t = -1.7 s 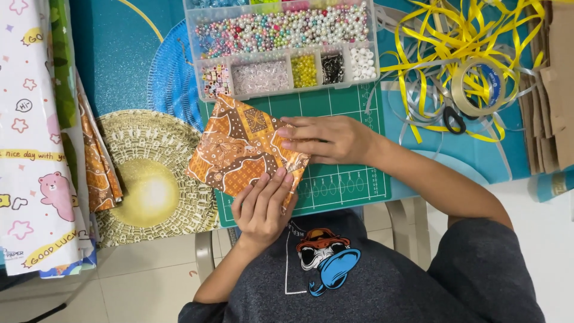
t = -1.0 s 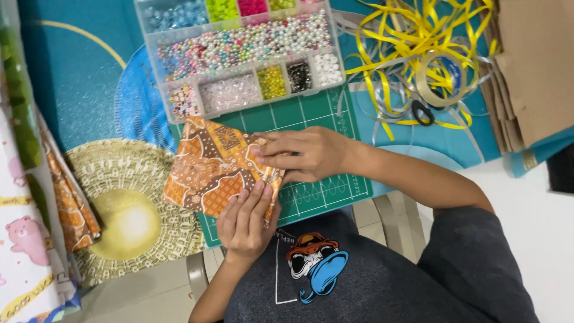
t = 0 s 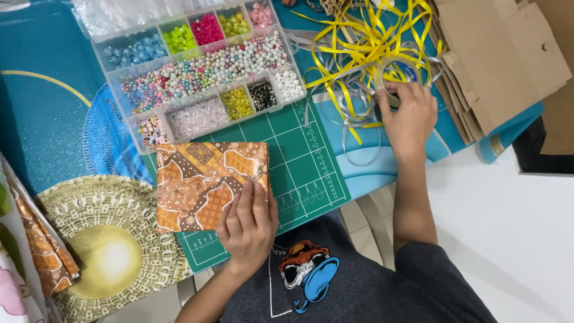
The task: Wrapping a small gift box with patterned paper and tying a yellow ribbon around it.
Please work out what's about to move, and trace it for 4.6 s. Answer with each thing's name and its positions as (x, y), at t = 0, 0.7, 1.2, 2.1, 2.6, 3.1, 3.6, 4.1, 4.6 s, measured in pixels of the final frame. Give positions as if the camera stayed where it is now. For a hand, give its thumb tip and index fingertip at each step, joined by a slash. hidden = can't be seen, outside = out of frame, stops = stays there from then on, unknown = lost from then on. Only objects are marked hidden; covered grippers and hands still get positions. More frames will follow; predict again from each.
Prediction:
roll of clear tape: (398, 79) (313, 154) (269, 211) (295, 227) (290, 248) (293, 256) (261, 246) (264, 239) (278, 249)
black-handled scissors: (384, 101) (384, 101) (384, 101) (384, 101) (384, 101) (384, 101) (387, 108) (409, 110) (360, 197)
left hand: (269, 187)/(256, 184) (320, 234)/(259, 172) (306, 231)/(248, 176) (322, 232)/(283, 193) (307, 265)/(294, 180) (311, 276)/(307, 187) (279, 267)/(255, 177) (287, 261)/(260, 176) (297, 268)/(286, 178)
right hand: (380, 89)/(387, 87) (342, 177)/(335, 168) (314, 222)/(295, 197) (293, 215)/(285, 202) (287, 183)/(293, 173) (315, 166)/(291, 133) (391, 116)/(394, 100) (415, 125)/(416, 99) (372, 225)/(345, 194)

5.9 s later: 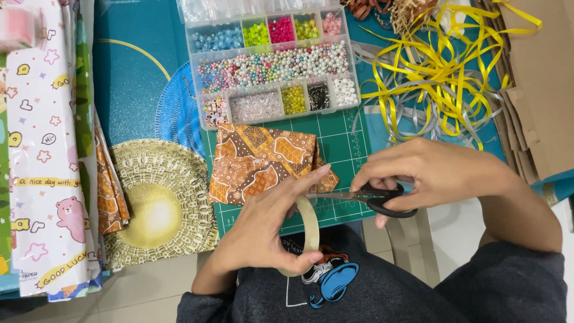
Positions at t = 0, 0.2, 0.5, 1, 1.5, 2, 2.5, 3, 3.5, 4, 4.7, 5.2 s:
roll of clear tape: (304, 233) (302, 231) (309, 230) (338, 184) (426, 106) stops
black-handled scissors: (370, 196) (381, 193) (378, 140) stops
left hand: (323, 254)/(325, 170) (319, 254)/(318, 167) (331, 260)/(309, 161) (350, 244)/(317, 167) (319, 185)/(339, 162) (295, 182)/(293, 146) (305, 196)/(298, 165) (317, 198)/(301, 170) (297, 203)/(305, 169) (300, 194)/(299, 176) (299, 196)/(296, 181) (298, 196)/(295, 182)
right hand: (380, 204)/(356, 193) (394, 197)/(369, 189) (382, 155)/(377, 130) (352, 219)/(351, 207) (382, 156)/(376, 128) (347, 193)/(347, 195) (329, 196)/(344, 178) (328, 212)/(329, 215) (319, 213)/(322, 217) (309, 195)/(313, 213) (326, 203)/(323, 198) (311, 195)/(310, 191)

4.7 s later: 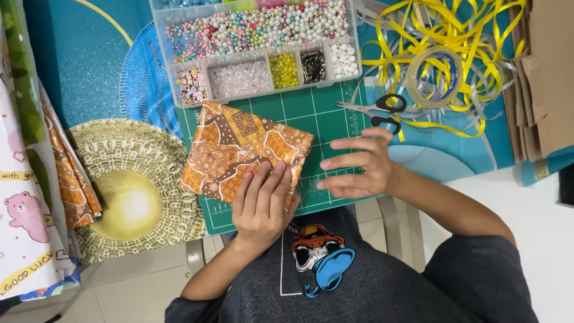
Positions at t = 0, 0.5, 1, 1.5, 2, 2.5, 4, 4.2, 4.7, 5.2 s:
gift box wrapped in orange patterned paper: (247, 157) (246, 157) (244, 157) (243, 158) (245, 159) (246, 159) (292, 138) (290, 134) (295, 137) (295, 137)
left hand: (293, 184)/(290, 167) (292, 184)/(288, 168) (291, 186)/(286, 169) (292, 185)/(287, 168) (293, 185)/(285, 179) (301, 217)/(284, 190) (257, 175)/(242, 137) (287, 179)/(270, 140) (252, 185)/(243, 158) (252, 177)/(249, 167)
right hand: (323, 190)/(320, 185) (307, 183)/(306, 180) (297, 181)/(297, 179) (297, 174)/(293, 170) (291, 184)/(293, 130) (322, 157)/(320, 127) (324, 169)/(312, 136) (318, 152)/(304, 126) (332, 157)/(343, 158) (490, 4)/(490, 1)

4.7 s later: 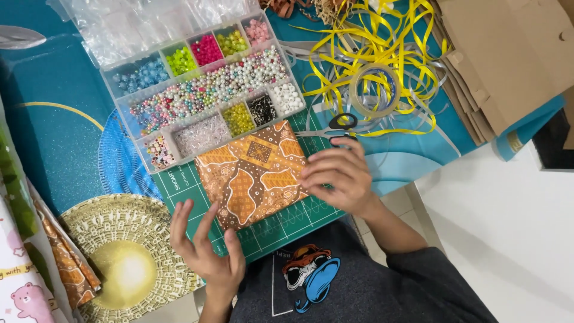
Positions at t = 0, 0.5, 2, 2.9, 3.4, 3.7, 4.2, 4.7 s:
length of yellow ribbon: (374, 51) (374, 51) (300, 180) (238, 218) (239, 189) (238, 190) (257, 196) (276, 86)
left hand: (225, 229)/(213, 206) (227, 220)/(222, 212) (280, 219)/(285, 215) (165, 306)/(183, 290) (156, 201)/(122, 193) (151, 231)/(164, 193) (259, 206)/(258, 217) (36, 158)/(64, 190)
right hand: (297, 185)/(305, 184) (399, 24)/(400, 20) (321, 182)/(296, 169) (425, 60)/(438, 50) (345, 121)/(334, 106) (287, 167)/(276, 151) (264, 193)/(264, 187) (538, 19)/(528, 9)

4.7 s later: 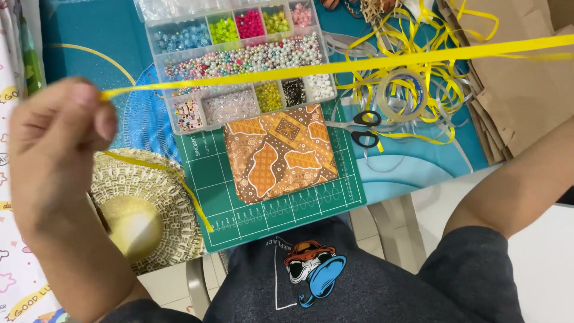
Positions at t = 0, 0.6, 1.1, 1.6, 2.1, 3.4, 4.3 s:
length of yellow ribbon: (314, 70) (283, 109) (240, 135) (276, 150) (281, 148) (279, 146) (278, 152)
left hand: (87, 90)/(105, 128) (182, 144)/(188, 169) (185, 133)/(193, 132) (265, 156)/(263, 165) (225, 156)/(242, 149) (223, 162)/(226, 170) (222, 164)/(226, 177)
right hand: (568, 52)/(561, 41) (378, 85)/(369, 67) (257, 136)/(258, 143) (290, 149)/(288, 157) (331, 144)/(334, 126) (334, 127)/(326, 125) (329, 143)/(326, 134)

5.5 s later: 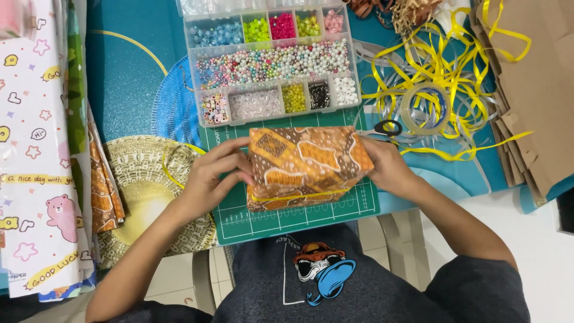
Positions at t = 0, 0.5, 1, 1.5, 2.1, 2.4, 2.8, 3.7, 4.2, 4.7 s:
length of yellow ribbon: (300, 195) (235, 175) (252, 178) (249, 180) (301, 113) (308, 80) (323, 85) (288, 159) (270, 82) (347, 108)
left hand: (254, 175)/(251, 175) (259, 174)/(250, 180) (253, 180)/(233, 182) (232, 171)/(231, 188) (306, 99)/(327, 93) (314, 86)/(301, 40) (326, 94)/(311, 46) (311, 110)/(276, 79) (329, 82)/(326, 63) (346, 95)/(365, 90)
right hand: (348, 166)/(344, 140) (355, 168)/(350, 167) (355, 153)/(365, 147) (395, 156)/(402, 172) (441, 77)/(398, 52) (466, 33)/(463, 7) (395, 68)/(389, 59) (284, 142)/(285, 131) (340, 90)/(324, 88) (384, 74)/(389, 56)

